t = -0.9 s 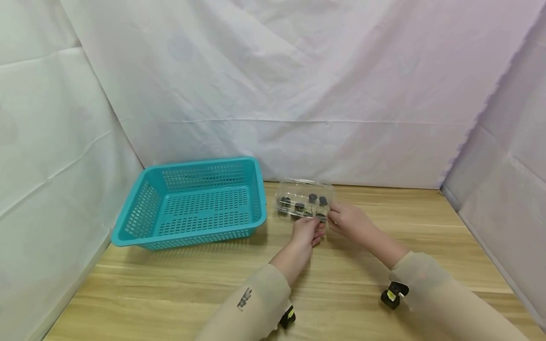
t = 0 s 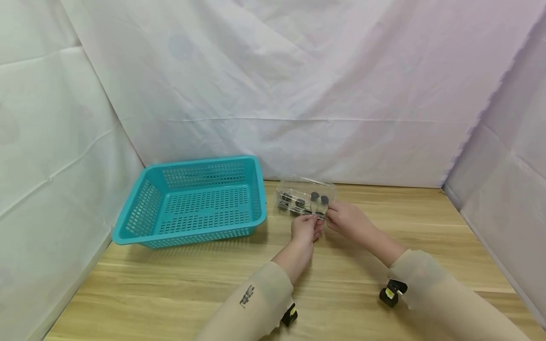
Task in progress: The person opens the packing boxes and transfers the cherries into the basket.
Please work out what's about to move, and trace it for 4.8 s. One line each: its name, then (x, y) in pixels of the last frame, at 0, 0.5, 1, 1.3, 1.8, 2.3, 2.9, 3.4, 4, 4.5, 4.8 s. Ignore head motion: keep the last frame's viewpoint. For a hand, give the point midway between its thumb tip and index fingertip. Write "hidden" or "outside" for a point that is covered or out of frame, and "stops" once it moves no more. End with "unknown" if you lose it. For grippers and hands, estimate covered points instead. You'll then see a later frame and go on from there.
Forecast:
left hand: (320, 218) (321, 217) (320, 217) (320, 218) (321, 217) (324, 218) (297, 215) (280, 209) stops
right hand: (331, 218) (333, 219) (329, 223) (329, 224) (329, 219) (335, 214) (339, 211) (340, 210) (337, 202) (338, 187) (338, 182)

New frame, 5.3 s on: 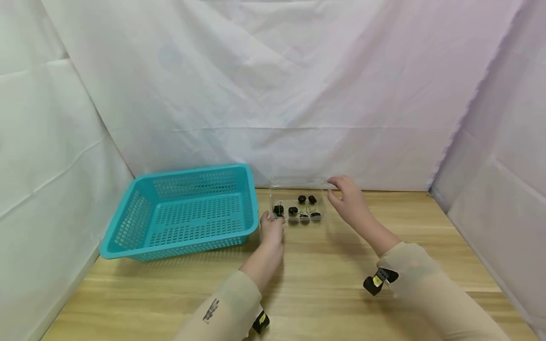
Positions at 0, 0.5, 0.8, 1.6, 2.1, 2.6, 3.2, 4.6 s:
clear plastic clamshell box: (298, 202) (298, 200) (298, 199) (301, 196) (303, 193) stops
left hand: (274, 217) (272, 216) (271, 212) (275, 211) (276, 212) (276, 213) (276, 219) (289, 231)
right hand: (329, 186) (327, 183) (327, 182) (330, 176) (329, 179) (320, 200) (319, 209) (322, 215)

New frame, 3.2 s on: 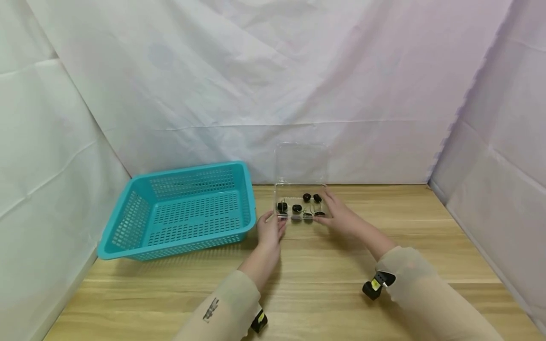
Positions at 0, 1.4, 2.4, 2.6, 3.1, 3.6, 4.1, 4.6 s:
left hand: (275, 216) (287, 228) (279, 237) (269, 238) (236, 229) (217, 235) (218, 239) (227, 240)
right hand: (317, 205) (321, 211) (323, 225) (325, 227) (326, 229) (322, 228) (320, 228) (316, 226)

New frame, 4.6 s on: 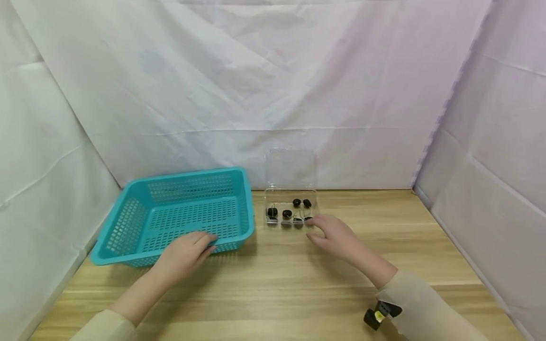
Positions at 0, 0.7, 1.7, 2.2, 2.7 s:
turquoise plastic basket: (179, 217) (193, 215) (198, 214) stops
left hand: (216, 246) (229, 245) (202, 233) (176, 230) (143, 215)
right hand: (306, 231) (301, 217) (301, 212) stops

